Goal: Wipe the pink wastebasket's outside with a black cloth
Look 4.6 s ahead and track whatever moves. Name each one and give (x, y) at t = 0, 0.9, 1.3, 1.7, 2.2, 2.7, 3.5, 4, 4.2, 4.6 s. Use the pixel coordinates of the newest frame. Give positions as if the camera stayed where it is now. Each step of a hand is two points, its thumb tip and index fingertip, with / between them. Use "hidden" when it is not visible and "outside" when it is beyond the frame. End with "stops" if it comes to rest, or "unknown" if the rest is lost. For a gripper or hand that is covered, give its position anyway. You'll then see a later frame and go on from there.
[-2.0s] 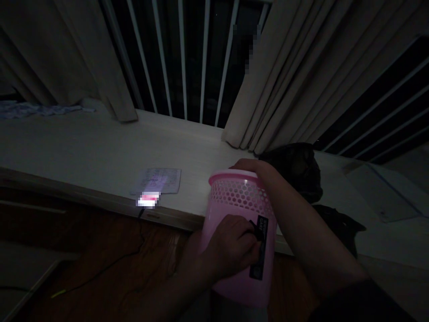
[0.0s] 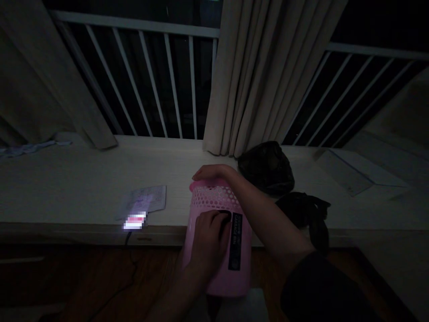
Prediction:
black cloth: (225, 220) (228, 224) (224, 221) (225, 228) (229, 235) (230, 244) (216, 242) (218, 241) (218, 235) (212, 220)
left hand: (227, 224)/(230, 218) (231, 226)/(234, 223) (225, 225)/(227, 221) (227, 233)/(229, 220) (236, 256)/(237, 229) (234, 253)/(235, 234) (222, 205)/(196, 187) (219, 244)/(219, 236) (218, 236)/(218, 230) (214, 220)/(212, 216)
right hand: (194, 181)/(195, 184) (190, 181)/(195, 184) (192, 180)/(195, 183) (192, 180)/(197, 183) (193, 180)/(199, 179) (194, 178)/(202, 176) stops

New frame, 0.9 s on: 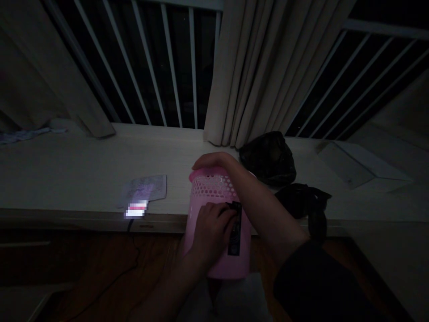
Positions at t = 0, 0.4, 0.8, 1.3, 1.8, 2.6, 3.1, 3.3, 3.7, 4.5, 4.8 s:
black cloth: (229, 213) (225, 210) (226, 217) (230, 224) (231, 233) (217, 231) (219, 230) (219, 224) (213, 209) (213, 201) (217, 207)
left hand: (232, 216)/(235, 212) (227, 214)/(228, 211) (228, 222)/(231, 209) (236, 244)/(238, 218) (234, 241)/(236, 223) (223, 195)/(197, 177) (220, 232)/(220, 225) (219, 225)/(219, 219) (215, 209)/(213, 206) (214, 213)/(215, 212) (213, 208)/(215, 209)
right hand: (191, 171)/(196, 174) (192, 170)/(196, 173) (193, 170)/(197, 173) (193, 170)/(200, 170) (195, 168)/(203, 167) stops

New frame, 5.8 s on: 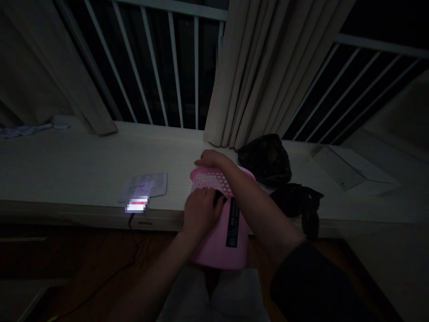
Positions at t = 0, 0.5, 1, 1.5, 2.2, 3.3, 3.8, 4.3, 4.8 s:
black cloth: (219, 198) (222, 199) (232, 204) (231, 204) (234, 206) (233, 207) (234, 207) (224, 199) (231, 205)
left hand: (222, 199)/(216, 202) (226, 201)/(219, 201) (234, 204)/(228, 205) (232, 203)/(225, 205) (233, 208)/(227, 208) (233, 207)/(227, 209) (232, 210)/(226, 210) (228, 202)/(222, 205) (231, 210)/(225, 213)

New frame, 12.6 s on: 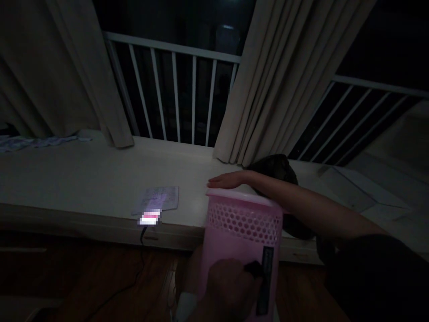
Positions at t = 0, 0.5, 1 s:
pink wastebasket: (240, 259) (237, 248) (235, 239)
black cloth: (253, 269) (247, 244) (242, 229)
left hand: (257, 278)/(251, 283) (248, 246)/(242, 254) (244, 230)/(238, 232)

